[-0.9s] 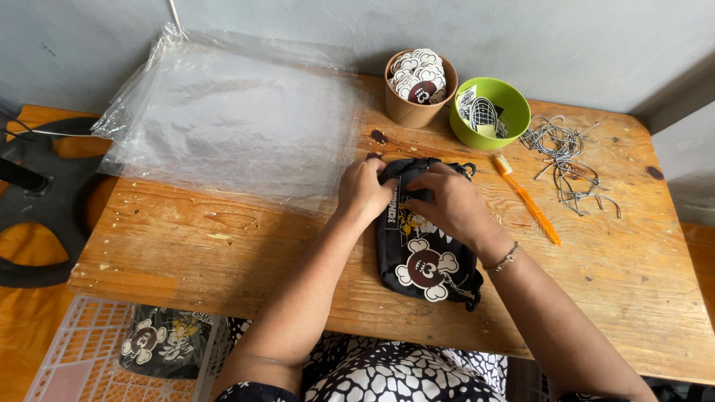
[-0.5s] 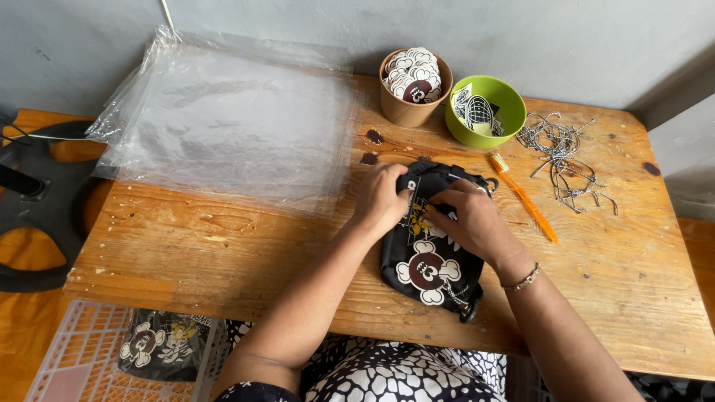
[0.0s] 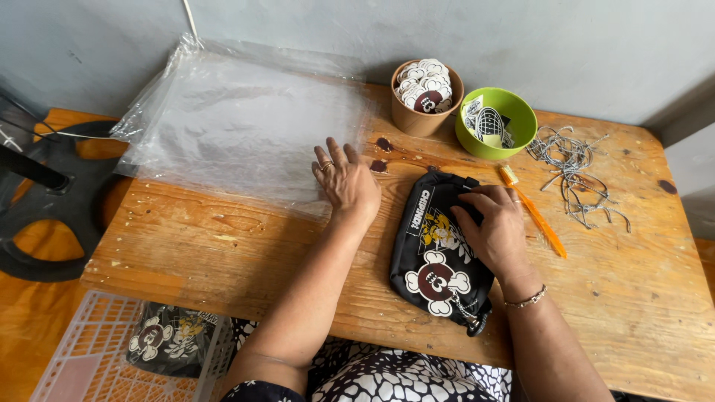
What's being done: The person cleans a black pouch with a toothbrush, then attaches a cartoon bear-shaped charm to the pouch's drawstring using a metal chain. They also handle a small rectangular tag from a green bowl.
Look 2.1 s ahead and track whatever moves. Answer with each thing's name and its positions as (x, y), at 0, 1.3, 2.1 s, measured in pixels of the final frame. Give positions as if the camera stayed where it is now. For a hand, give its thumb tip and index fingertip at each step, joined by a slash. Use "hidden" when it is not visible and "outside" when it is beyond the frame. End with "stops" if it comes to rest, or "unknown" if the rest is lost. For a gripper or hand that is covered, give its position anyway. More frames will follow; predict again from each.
black pouch with bear charm: (442, 248) (447, 247) (460, 244)
clear plastic bag: (248, 128) (261, 149) (278, 198)
left hand: (365, 174)/(346, 150) (389, 185)/(381, 179) (390, 193)/(373, 175)
right hand: (454, 209)/(461, 196) (490, 205)/(511, 193) (479, 230)/(503, 206)

